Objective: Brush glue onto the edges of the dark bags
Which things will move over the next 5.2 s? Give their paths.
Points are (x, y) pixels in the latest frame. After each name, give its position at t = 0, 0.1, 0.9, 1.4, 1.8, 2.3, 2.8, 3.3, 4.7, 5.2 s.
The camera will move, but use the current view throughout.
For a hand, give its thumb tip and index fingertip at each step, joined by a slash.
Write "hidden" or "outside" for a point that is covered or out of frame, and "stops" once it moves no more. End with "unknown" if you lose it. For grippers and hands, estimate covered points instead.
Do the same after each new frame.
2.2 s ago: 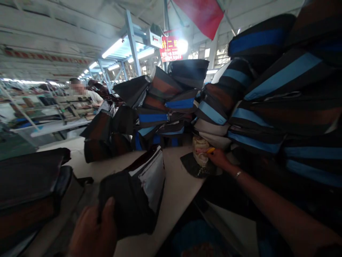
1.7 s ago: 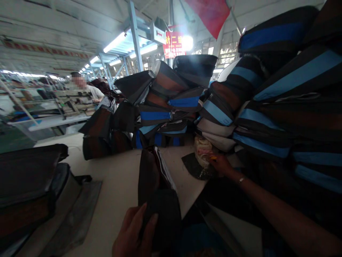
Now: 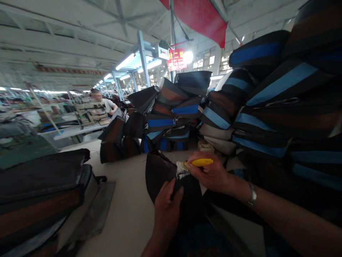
yellow-handled glue brush: (196, 164) (201, 161) (223, 161) (203, 177) (225, 155) (203, 178) (196, 173) (168, 208) hidden (189, 179)
dark bag with blue stripe: (171, 184) (171, 186) (171, 183) (173, 185) (165, 191) (149, 198) (156, 217) (148, 237) (157, 187) (159, 204)
left hand: (180, 189)/(177, 179) (179, 189)/(177, 180) (184, 196)/(187, 189) (188, 198)/(190, 191) (155, 198)/(155, 194) (151, 220)/(137, 215) (141, 209)/(145, 202) (143, 214)/(147, 203) (165, 199)/(163, 193) (160, 203)/(161, 209)
right hand: (190, 166)/(189, 169) (193, 164)/(193, 166) (211, 165)/(210, 167) (201, 179)/(202, 183) (211, 160)/(211, 162) (197, 181)/(198, 181) (183, 174)/(182, 179) (160, 200)/(153, 209) unknown

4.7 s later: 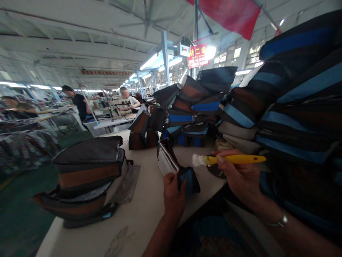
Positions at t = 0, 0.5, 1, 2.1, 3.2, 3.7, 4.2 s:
yellow-handled glue brush: hidden (209, 162) (217, 164) (202, 166) (211, 157) (199, 171) (168, 162)
dark bag with blue stripe: (177, 170) (180, 182) (182, 181) (181, 177) (171, 180) (168, 180) (171, 203)
left hand: (184, 180)/(182, 176) (181, 181)/(181, 186) (181, 182)/(182, 186) (187, 187)/(191, 188) (150, 178)/(149, 177) (152, 185)/(152, 178) (158, 185)/(161, 180)

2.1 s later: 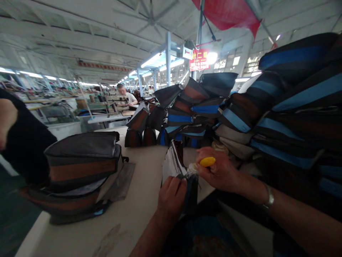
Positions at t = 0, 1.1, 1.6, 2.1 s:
yellow-handled glue brush: (202, 164) (211, 155) (198, 169) (169, 158)
dark bag with blue stripe: (179, 175) (168, 178) (165, 178) (169, 199)
left hand: (185, 185)/(188, 186) (147, 175)/(146, 174) (149, 182)/(148, 175) (157, 181)/(159, 176)
right hand: (196, 167)/(197, 169) (204, 155)/(203, 159) (192, 166)/(192, 172) (166, 157)/(166, 162)

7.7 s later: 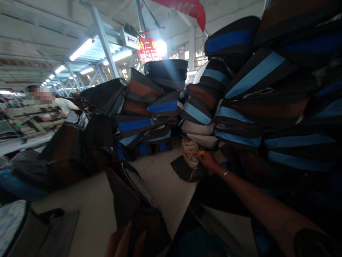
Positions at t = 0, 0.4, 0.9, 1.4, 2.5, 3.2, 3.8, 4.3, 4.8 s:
yellow-handled glue brush: (199, 153) (206, 155) (206, 155) (191, 191) (194, 217) (190, 195) (203, 177) (217, 192) (184, 234)
dark bag with brown stripe: hidden (138, 210) (141, 217) (142, 222) (143, 221) (148, 223) (148, 227) (123, 245) (108, 252)
right hand: (195, 157)/(196, 157) (199, 159)/(200, 159) (201, 157)/(200, 158) (184, 193)/(184, 198) (189, 214)/(192, 220) (184, 199)/(189, 204) (193, 180)/(193, 182) (210, 192)/(213, 189) (176, 231)/(180, 236)

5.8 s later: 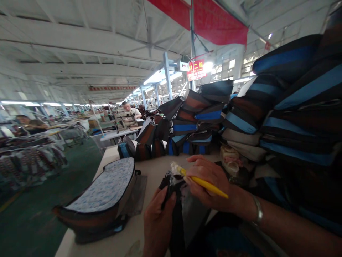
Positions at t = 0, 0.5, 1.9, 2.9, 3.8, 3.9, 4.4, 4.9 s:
yellow-handled glue brush: (199, 181) (249, 167) (197, 173) (206, 176) (197, 177) (200, 170) (215, 163) (208, 182)
dark bag with brown stripe: (184, 211) (178, 189) (180, 191) (182, 192) (181, 191) (182, 191) (182, 197) (179, 199)
left hand: (175, 194)/(176, 186) (154, 172)/(153, 170) (184, 199)/(187, 194) (188, 200)/(191, 195) (195, 205)/(199, 200) (196, 205)/(199, 200) (167, 203)/(164, 200) (171, 217)/(167, 205)
right hand: (186, 187)/(184, 188) (238, 166)/(235, 167) (195, 173)/(195, 177) (202, 174)/(202, 179) (198, 180)/(200, 182) (197, 178)/(200, 180) (209, 159)/(209, 164) (204, 174)/(204, 177)

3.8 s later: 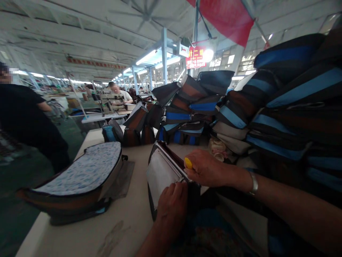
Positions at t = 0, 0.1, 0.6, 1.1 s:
yellow-handled glue brush: (188, 164) (192, 157) (210, 150) (200, 169)
dark bag with brown stripe: (170, 177) (171, 177) (170, 183) (166, 184)
left hand: (182, 190)/(186, 186) (183, 191)/(187, 186) (154, 188)/(152, 185) (157, 201)/(154, 190)
right hand: (188, 167)/(190, 169) (188, 165)/(190, 167) (203, 146)/(203, 151) (196, 161)/(196, 164)

